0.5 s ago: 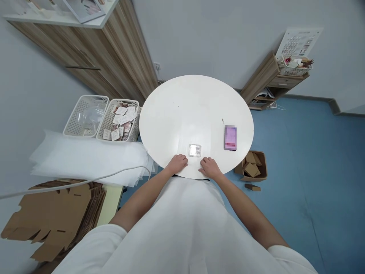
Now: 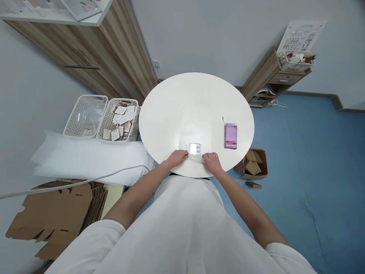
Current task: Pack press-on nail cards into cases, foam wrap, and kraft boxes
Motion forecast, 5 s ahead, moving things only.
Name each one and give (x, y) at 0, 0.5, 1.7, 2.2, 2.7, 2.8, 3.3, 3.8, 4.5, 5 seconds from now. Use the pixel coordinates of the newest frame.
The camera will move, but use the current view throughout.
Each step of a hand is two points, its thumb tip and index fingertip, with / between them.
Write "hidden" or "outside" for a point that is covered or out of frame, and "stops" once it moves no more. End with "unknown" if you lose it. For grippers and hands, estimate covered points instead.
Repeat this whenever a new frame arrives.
white foam wrap sheet: (195, 139) (195, 137) (196, 140) (195, 145) (195, 145) (196, 146) (195, 146) (196, 146) (197, 146) (199, 147)
left hand: (188, 156)/(188, 158) (192, 159)/(195, 158) (193, 148)/(193, 147) (186, 148)/(186, 143) (191, 159)/(194, 149) (190, 158)/(194, 150) (191, 146)/(191, 144) (181, 143)/(183, 136) (192, 155)/(196, 147) (205, 161)/(200, 150)
right hand: (203, 162)/(203, 159) (206, 150)/(205, 150) (200, 146)/(200, 148) (205, 147)/(205, 144) (199, 159)/(198, 152) (199, 160)/(198, 152) (200, 144)/(201, 145) (212, 145)/(215, 139) (205, 143)/(212, 137) (207, 144)/(207, 144)

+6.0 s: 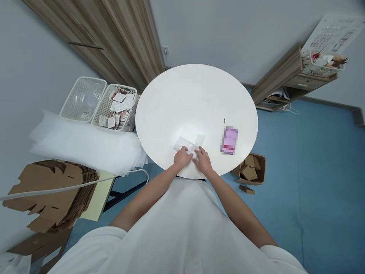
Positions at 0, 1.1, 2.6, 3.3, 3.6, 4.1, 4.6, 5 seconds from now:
white foam wrap sheet: (191, 145) (185, 142) (180, 153) (182, 147) (183, 147) (184, 147) (179, 144) (156, 128)
left hand: (191, 155)/(188, 151) (182, 157)/(186, 151) (176, 167)/(183, 158) (177, 148)/(178, 144) (175, 150)/(175, 144) (177, 149)/(177, 143) (173, 149)/(172, 145) (153, 137)/(149, 130)
right hand: (196, 158)/(195, 150) (187, 156)/(185, 149) (183, 166)/(180, 156) (189, 145)/(195, 140) (190, 153)/(196, 148) (189, 150)/(192, 148) (182, 149)/(184, 145) (157, 137)/(162, 129)

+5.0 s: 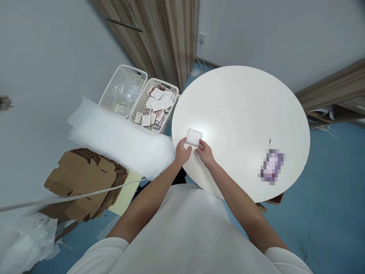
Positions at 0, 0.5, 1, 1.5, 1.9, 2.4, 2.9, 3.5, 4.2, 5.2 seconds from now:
white foam wrap sheet: (194, 138) (186, 123) stops
brown kraft mailer box: (81, 181) (81, 181) (81, 181) (81, 181) (81, 181) (81, 181) (82, 181) (74, 191) (90, 187) (228, 163)
left hand: (190, 147)/(186, 138) (181, 134)/(179, 121) (175, 138)/(176, 131) (158, 178)/(160, 173) (123, 207)/(124, 201) (101, 202)/(101, 198) (95, 200)/(102, 198) (77, 218)/(86, 212) (96, 215)/(92, 209) (208, 171)/(205, 164)
right hand: (196, 150)/(200, 139) (184, 133)/(192, 125) (192, 145)/(196, 140) (191, 177)/(188, 173) (158, 188)/(155, 184) (141, 196)/(139, 192) (124, 196)/(122, 191) (99, 200)/(100, 189) (101, 190)/(97, 175) (250, 186)/(255, 177)

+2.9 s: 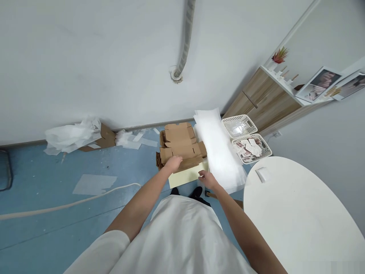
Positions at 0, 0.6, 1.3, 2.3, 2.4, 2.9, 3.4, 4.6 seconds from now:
brown kraft mailer box: (181, 144) (181, 146) (194, 153) (298, 236) (294, 243) (293, 237) (296, 233) (283, 227)
left hand: (181, 161)/(182, 164) (178, 162)/(180, 164) (181, 171)/(178, 164) (273, 225)/(265, 217) (272, 229)/(261, 216) (271, 230)/(269, 228) (278, 213)/(276, 211) (267, 227)/(273, 227)
right hand: (200, 177)/(198, 172) (193, 165)/(193, 159) (219, 164)/(219, 155) outside outside outside outside (297, 252)/(299, 241)

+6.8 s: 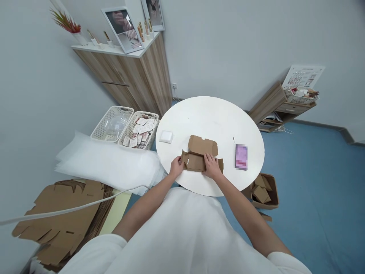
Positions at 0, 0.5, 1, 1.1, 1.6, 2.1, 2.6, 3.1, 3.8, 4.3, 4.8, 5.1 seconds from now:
brown kraft mailer box: (200, 155) (199, 154) (198, 155) (199, 156) (198, 155) (200, 154) (199, 154) (199, 154) (201, 153) (209, 151) stops
left hand: (183, 162)/(183, 158) (188, 163)/(186, 159) (186, 162)/(185, 162) (185, 163)/(185, 162) (194, 173)/(191, 154) (195, 174)/(193, 153) (196, 174)/(195, 153) (197, 175)/(195, 153) (191, 169)/(185, 158) (196, 165)/(196, 158) (194, 163)/(188, 158) (170, 151)/(163, 147)
right hand: (203, 172)/(203, 155) (200, 174)/(200, 155) (200, 176)/(199, 156) (200, 176)/(199, 156) (201, 176)/(200, 156) (216, 165)/(224, 159) (216, 166)/(214, 159) (211, 162)/(214, 159) (212, 166)/(212, 165) (214, 167)/(218, 160) (219, 171)/(226, 160) (197, 157)/(196, 153)

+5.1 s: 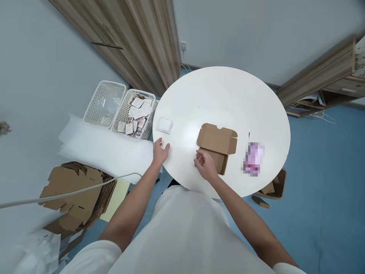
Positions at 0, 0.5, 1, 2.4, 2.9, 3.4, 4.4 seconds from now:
white foam wrap sheet: (164, 125) (164, 125) (167, 131) (212, 163) (206, 160) stops
brown kraft mailer box: (216, 148) (216, 148) (216, 148) (216, 148) (213, 148) (208, 141) (205, 148)
left hand: (168, 144)/(161, 138) (158, 127)/(157, 122) (163, 133)/(166, 128) (203, 163)/(205, 159) (199, 141)/(196, 137) (193, 136)/(193, 134) (191, 151)/(193, 138)
right hand: (196, 160)/(196, 153) (169, 128)/(174, 125) (173, 135)/(177, 131) (216, 166)/(216, 161) (232, 148)/(230, 146) (227, 141)/(226, 137) (221, 155)/(222, 144)

